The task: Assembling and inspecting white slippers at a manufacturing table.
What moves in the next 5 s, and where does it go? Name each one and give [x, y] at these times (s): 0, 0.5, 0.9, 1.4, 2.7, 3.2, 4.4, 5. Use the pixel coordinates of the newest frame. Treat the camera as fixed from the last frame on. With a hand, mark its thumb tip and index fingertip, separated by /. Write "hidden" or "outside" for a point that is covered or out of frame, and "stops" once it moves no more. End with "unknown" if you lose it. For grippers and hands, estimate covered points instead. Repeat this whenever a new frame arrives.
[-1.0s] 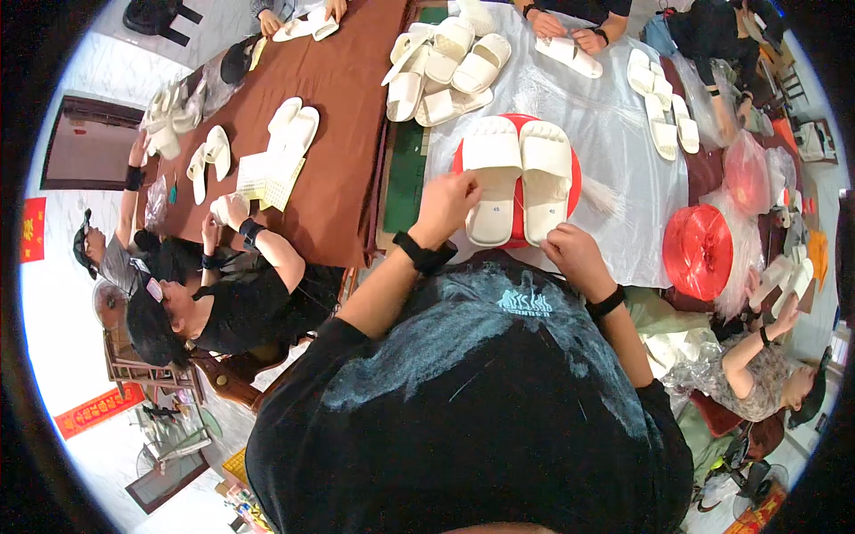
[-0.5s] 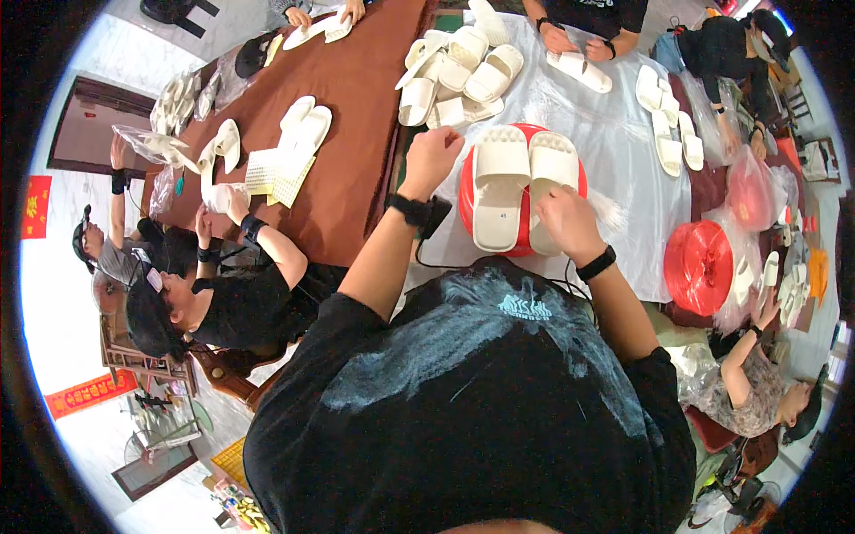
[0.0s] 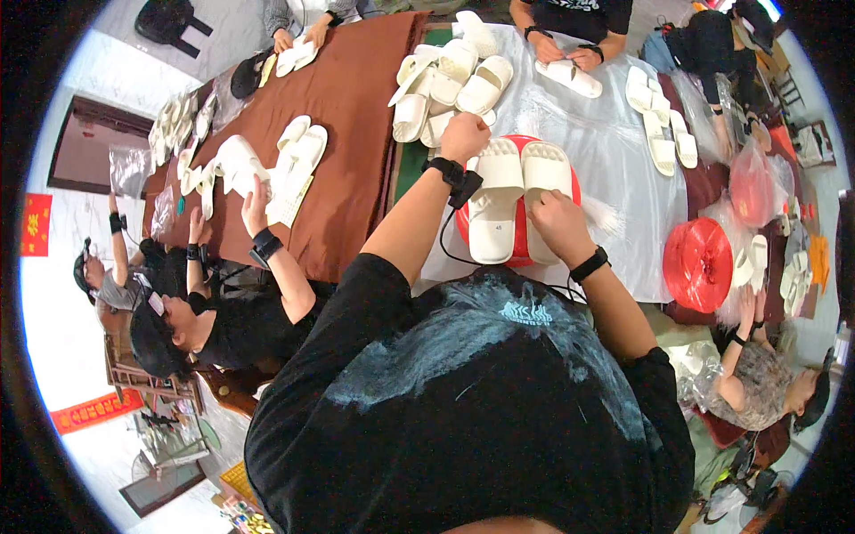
thin clear plastic tag fastener: hidden [556, 129] [547, 128] [520, 151] [517, 162] stops
left hand: [489, 132]/[483, 131] [542, 143]/[552, 135] [534, 133]/[532, 132] [516, 154]/[517, 152] [509, 160]/[512, 157] [512, 163]/[516, 162] [511, 161]/[515, 161] [504, 156]/[508, 154]
right hand: [539, 215]/[538, 212] [540, 217]/[538, 213] [535, 208]/[538, 198] [523, 158]/[520, 154] [521, 165]/[522, 166] stops

